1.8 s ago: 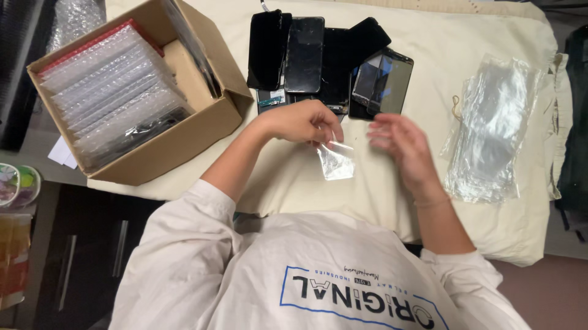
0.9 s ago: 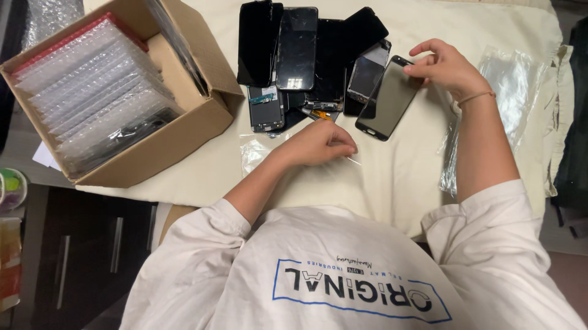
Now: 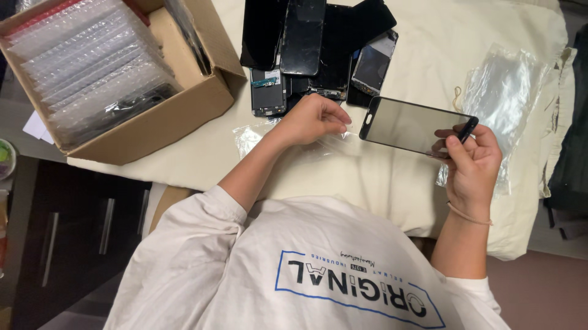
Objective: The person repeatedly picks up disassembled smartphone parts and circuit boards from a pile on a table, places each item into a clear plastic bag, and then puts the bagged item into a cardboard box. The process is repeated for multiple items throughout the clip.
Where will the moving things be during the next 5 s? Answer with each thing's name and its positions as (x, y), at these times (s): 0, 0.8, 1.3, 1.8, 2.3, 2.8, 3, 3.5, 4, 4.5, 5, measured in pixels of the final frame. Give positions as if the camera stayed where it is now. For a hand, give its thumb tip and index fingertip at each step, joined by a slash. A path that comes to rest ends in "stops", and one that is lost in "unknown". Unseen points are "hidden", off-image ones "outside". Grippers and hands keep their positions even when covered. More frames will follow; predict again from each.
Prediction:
transparent phone glass panel with black frame: (417, 128) (379, 139) (368, 147) (382, 129) (359, 126) (366, 124) (371, 124) (364, 138) (363, 128) (354, 127) (345, 127)
clear plastic bag: (296, 144) (304, 140) (310, 136) (315, 101) (329, 113) (340, 112) (343, 112) (346, 132) (348, 123) (354, 124) (357, 127)
left hand: (346, 131)/(350, 125) (362, 127)/(366, 122) (357, 141)/(348, 129) (314, 82)/(372, 104) (299, 81)/(372, 100) (242, 68)/(318, 75) (260, 85)/(308, 81) (307, 107)/(324, 108) (290, 96)/(312, 93) (293, 99)/(318, 91) (303, 97)/(326, 90)
right hand: (450, 138)/(461, 131) (407, 141)/(416, 132) (392, 147)/(388, 130) (417, 136)/(415, 119) (395, 131)/(382, 118) (406, 135)/(407, 123) (408, 139)/(412, 124) (396, 147)/(396, 119) (399, 138)/(402, 127) (402, 139)/(405, 126) (383, 137)/(390, 134)

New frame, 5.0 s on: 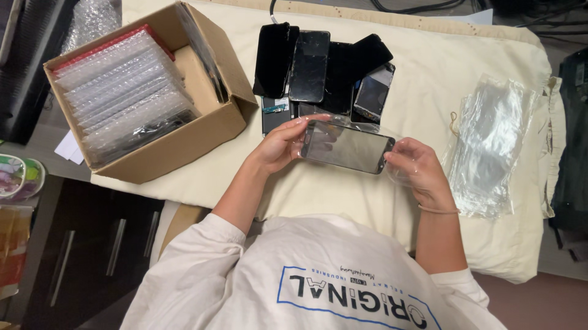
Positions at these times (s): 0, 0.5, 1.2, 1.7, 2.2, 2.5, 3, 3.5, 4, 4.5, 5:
transparent phone glass panel with black frame: (347, 147) (346, 145) (339, 143) (354, 120) (354, 145) (353, 149) (372, 151) (361, 154) (339, 143) (298, 147) (198, 56)
clear plastic bag: (358, 147) (355, 144) (352, 141) (371, 105) (364, 120) (364, 124) (372, 151) (361, 154) (340, 139) (297, 145) (197, 54)
left hand: (308, 119)/(329, 114) (295, 106)/(329, 114) (316, 133)/(327, 121) (324, 138)/(332, 113) (337, 134)/(337, 124) (338, 130)/(338, 126) (370, 153)/(378, 141) (372, 136)/(379, 129) (314, 125)/(321, 126) (210, 128)/(210, 100) (252, 160)/(254, 140)
right hand: (384, 156)/(390, 153) (386, 157)/(390, 145) (390, 152)/(395, 144) (401, 124)/(400, 119) (381, 141)/(381, 131) (388, 138)/(383, 142) (394, 153)/(410, 113) (364, 162)/(370, 141) (369, 154)/(368, 133) (299, 142)/(302, 146) (186, 34)/(200, 30)

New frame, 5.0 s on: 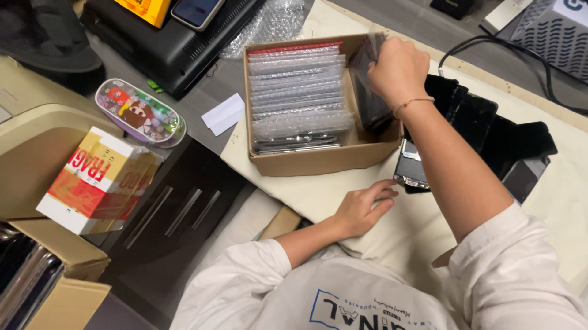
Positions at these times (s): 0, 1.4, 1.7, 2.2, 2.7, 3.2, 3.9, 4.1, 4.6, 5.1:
transparent phone glass panel with black frame: (369, 84) (380, 92) stops
clear plastic bag: (369, 82) (380, 92) stops
clear plastic bag: hidden hidden outside outside (482, 237) (437, 224) (440, 249) (428, 247) (440, 222) (481, 239)
black phone display with orange flex cable: (439, 92) (439, 92) (439, 92) (439, 92) (439, 92) (439, 92) (424, 113) (426, 113) (499, 120) outside
left hand: (391, 202)/(396, 182) (397, 208)/(403, 194) (402, 208)/(405, 197) (480, 228)/(479, 206) (454, 204)/(453, 203) (408, 183)/(404, 173) (456, 294)/(463, 296) (419, 293)/(451, 281) (467, 206)/(459, 198) (525, 228)/(521, 223)
right hand: (373, 63)/(388, 65) (481, 157)/(529, 135) outside outside (524, 260)/(493, 252) (470, 257)/(461, 250) (423, 105)/(448, 81) (429, 103)/(453, 84) (526, 109)/(541, 90) outside

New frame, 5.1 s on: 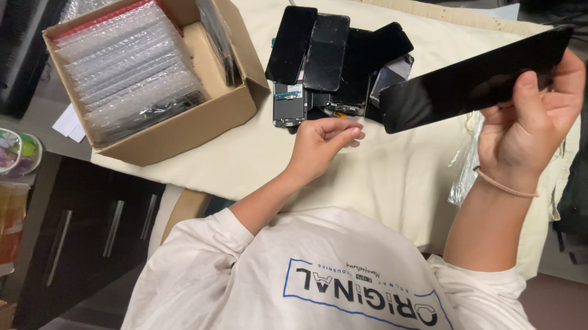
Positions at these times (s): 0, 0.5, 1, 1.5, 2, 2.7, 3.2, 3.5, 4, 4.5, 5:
clear plastic bag: (331, 156) (343, 161) (339, 158) (340, 154) (341, 141) (333, 112) (328, 100) (329, 102) (319, 118) (324, 138) (330, 146)
black phone display with orange flex cable: (473, 81) (481, 95) (451, 107) (447, 113) (424, 122) (409, 126) (408, 127) (410, 128) (402, 133) (376, 141) (350, 149)
left hand: (358, 132)/(362, 128) (375, 148)/(374, 139) (373, 142)/(374, 135) (369, 138)/(375, 130) (364, 133)/(377, 127) (377, 130)/(384, 126) (379, 126)/(374, 128) (373, 121)/(367, 124) (379, 124)/(396, 92) (377, 137)/(383, 124) (382, 140)/(392, 125)
right hand: (524, 70)/(551, 53) (533, 87)/(565, 71) (502, 96)/(523, 81) (496, 101)/(519, 84) (447, 117)/(472, 105) (434, 126)/(442, 114) (434, 122)/(439, 122) (435, 119)/(441, 122) (418, 125)/(426, 125) (428, 137)/(422, 130) (392, 145)/(398, 137)

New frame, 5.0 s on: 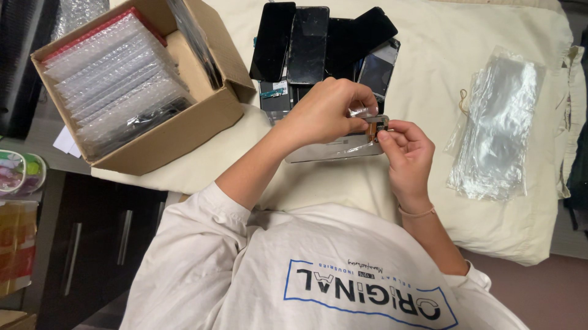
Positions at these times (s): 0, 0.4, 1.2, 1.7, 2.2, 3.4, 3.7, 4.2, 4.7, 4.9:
clear plastic bag: (317, 139) (324, 148) (329, 159) (325, 151) (354, 130) (395, 134) (400, 135) (389, 170) (371, 109) (378, 116)
black phone display with orange flex cable: (338, 140) (336, 146) (339, 153) (338, 151) (384, 138) (363, 139) (366, 141) (358, 161) (356, 134) (357, 133)
left hand: (366, 128)/(374, 113) (368, 134)/(385, 114) (359, 142)/(399, 91) (376, 141)/(397, 104) (250, 81)/(323, 102) (276, 106)/(339, 109) (321, 122)/(332, 119) (350, 141)/(357, 140) (350, 139)/(350, 112) (352, 125)/(354, 117)
right hand: (381, 133)/(387, 124) (379, 133)/(384, 126) (383, 132)/(392, 127) (371, 151)/(373, 127) (433, 143)/(441, 127) (468, 119)/(463, 118) (476, 120)/(471, 106) (386, 154)/(379, 124) (379, 127)/(384, 118) (391, 122)/(390, 115)

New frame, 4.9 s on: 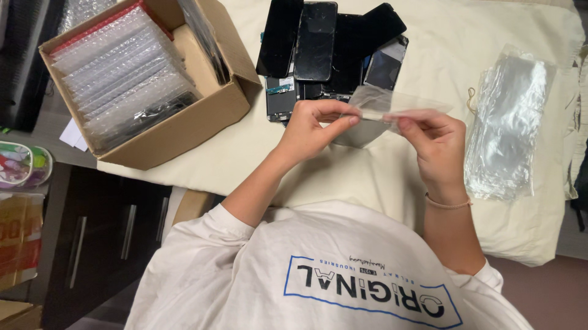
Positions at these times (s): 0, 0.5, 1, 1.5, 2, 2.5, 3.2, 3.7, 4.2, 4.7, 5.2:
clear plastic bag: (384, 112) (382, 113) (380, 101) (392, 117) (352, 117) (337, 121) (353, 127) (339, 161) (350, 129) (342, 147) (347, 119)
black phone display with orange flex cable: (362, 129) (361, 131) (359, 131) (378, 128) (346, 119) (334, 125) (351, 133) (336, 165) (347, 129) (342, 143) (347, 120)
left hand: (357, 121)/(360, 113) (355, 116)/(359, 116) (352, 105)/(356, 101) (376, 124)/(379, 122) (336, 103)/(349, 96) (309, 102)/(319, 104) (313, 100)/(327, 105) (344, 117)/(351, 126) (338, 113)/(342, 101) (332, 143)/(338, 126) (304, 118)/(312, 114)
right hand: (397, 119)/(396, 112) (421, 108)/(419, 111) (399, 118)/(407, 100) (406, 111)/(424, 87) (354, 151)/(369, 131) (373, 128)/(373, 122) (410, 113)/(400, 122) (347, 144)/(343, 135) (368, 124)/(382, 102) (367, 115)/(367, 106) (389, 109)/(390, 104)

